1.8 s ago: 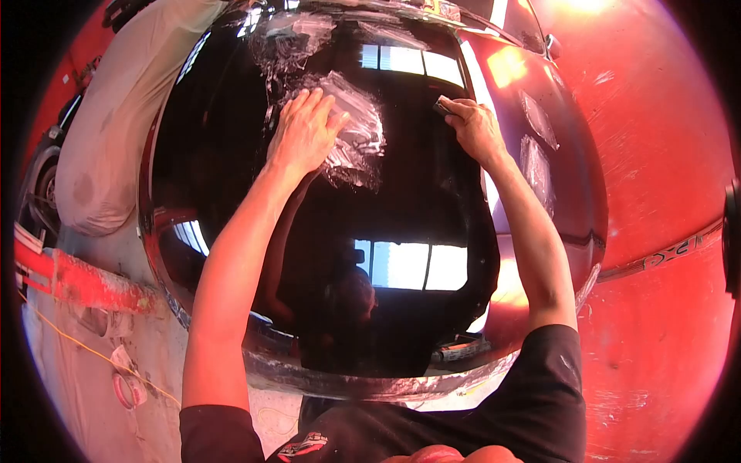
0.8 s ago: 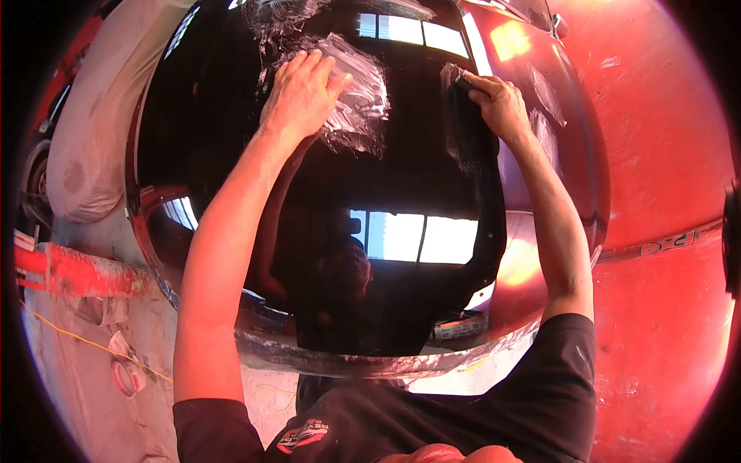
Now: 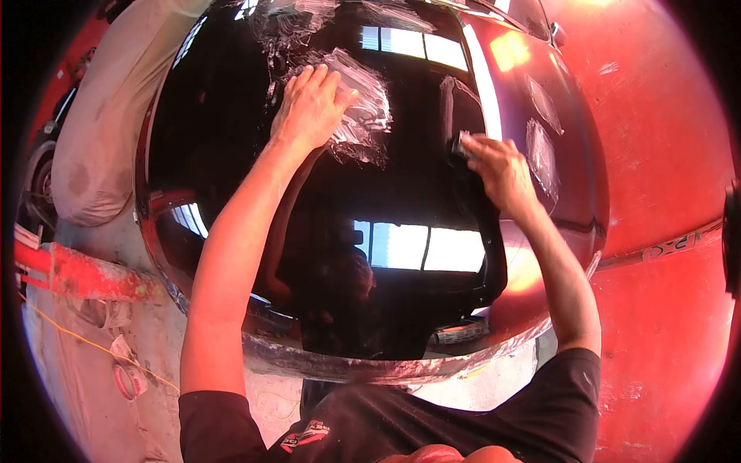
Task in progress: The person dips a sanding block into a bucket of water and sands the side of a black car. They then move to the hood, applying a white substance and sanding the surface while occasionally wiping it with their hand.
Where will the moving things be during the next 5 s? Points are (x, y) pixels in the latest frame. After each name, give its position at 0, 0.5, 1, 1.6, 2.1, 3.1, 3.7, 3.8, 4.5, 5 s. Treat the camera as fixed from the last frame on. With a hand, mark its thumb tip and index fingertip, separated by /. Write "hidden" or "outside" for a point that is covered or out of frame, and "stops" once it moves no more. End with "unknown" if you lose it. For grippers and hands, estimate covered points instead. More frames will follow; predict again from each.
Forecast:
small dark sanding block: (462, 146) (402, 121) (332, 78) (334, 65) (331, 59) (314, 66) (316, 97) (327, 134) (342, 60) (333, 60)
left hand: (351, 93)/(335, 74) (332, 83)/(328, 87) (213, 129)/(211, 118) (168, 219)/(167, 201) (140, 276)/(139, 255) (144, 288)/(144, 270) (139, 304)/(141, 287) (136, 308)/(138, 291) (138, 300)/(139, 283) (143, 304)/(144, 287)
right hand: (477, 163)/(465, 141) (416, 138)/(403, 114) (348, 88)/(336, 72) (343, 69)/(336, 56) (337, 63)/(340, 53) (322, 72)/(313, 58) (333, 113)/(315, 96) (343, 139)/(321, 120) (356, 76)/(349, 60) (345, 74)/(335, 61)

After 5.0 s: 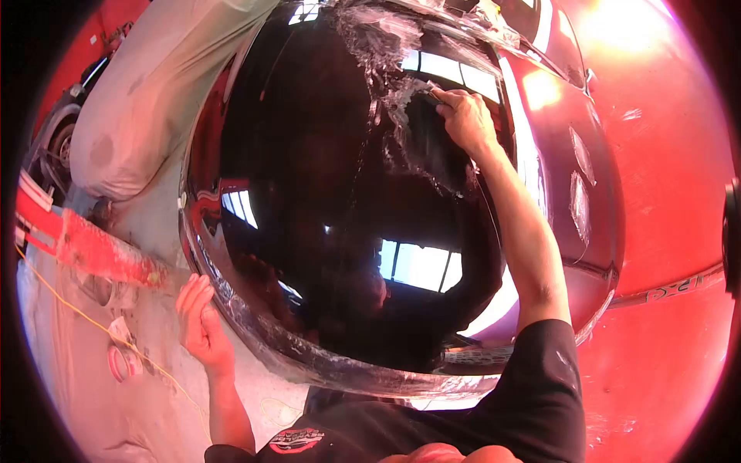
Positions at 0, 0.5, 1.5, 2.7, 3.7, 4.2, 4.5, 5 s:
small dark sanding block: (433, 94) (421, 100) (579, 187) (578, 214) (580, 189) stops
left hand: (207, 307)/(208, 287) (235, 303)/(241, 282) (464, 125)/(452, 101) unknown
right hand: (443, 111)/(434, 95) (428, 120)/(421, 101) (580, 202)/(580, 188) (583, 223)/(582, 209) (582, 197)/(581, 183) (582, 202)/(581, 188) (581, 199)/(580, 185) (583, 194)/(583, 181)

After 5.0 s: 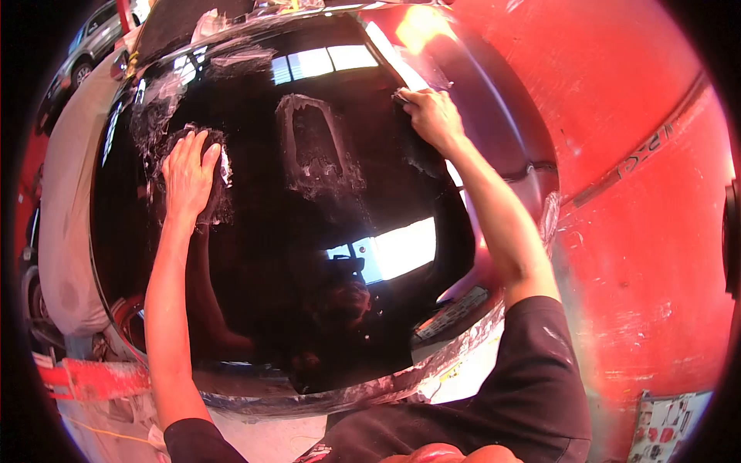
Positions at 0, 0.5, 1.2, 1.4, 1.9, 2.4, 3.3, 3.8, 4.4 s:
small dark sanding block: (401, 98) (392, 99) (419, 72) (403, 48) (396, 47) (394, 45) (392, 50) (390, 47) (400, 45)
right hand: (409, 108)/(402, 93) (399, 108)/(390, 93) (428, 76)/(418, 66) (411, 53)/(402, 45) (401, 48)/(395, 42) (398, 46)/(393, 41) (400, 51)/(393, 44) (396, 51)/(388, 45) (404, 47)/(397, 41)

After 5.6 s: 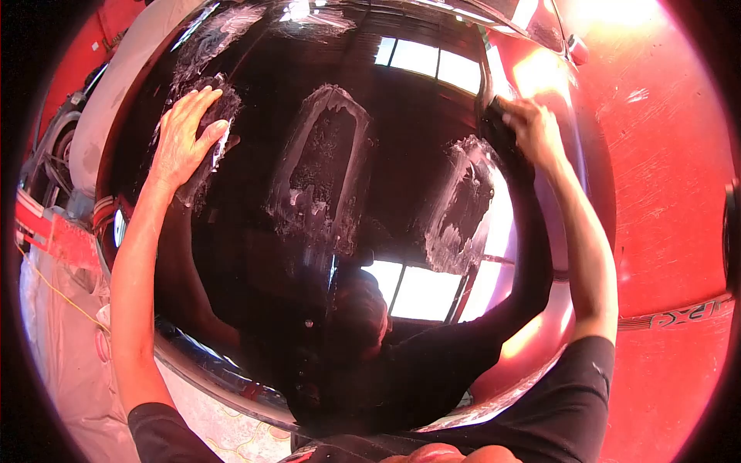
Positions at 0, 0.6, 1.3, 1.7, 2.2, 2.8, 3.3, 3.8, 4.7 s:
small dark sanding block: (499, 108) (496, 79) (472, 105) (431, 230) (451, 228) (474, 163) (468, 152) (305, 176) (285, 159)
right hand: (508, 115)/(500, 99) (504, 89)/(497, 78) (477, 113)/(473, 95) (451, 255)/(432, 226) (464, 250)/(453, 219) (483, 177)/(475, 150) (474, 163)/(468, 139) (330, 193)/(306, 171) (305, 178)/(280, 155)

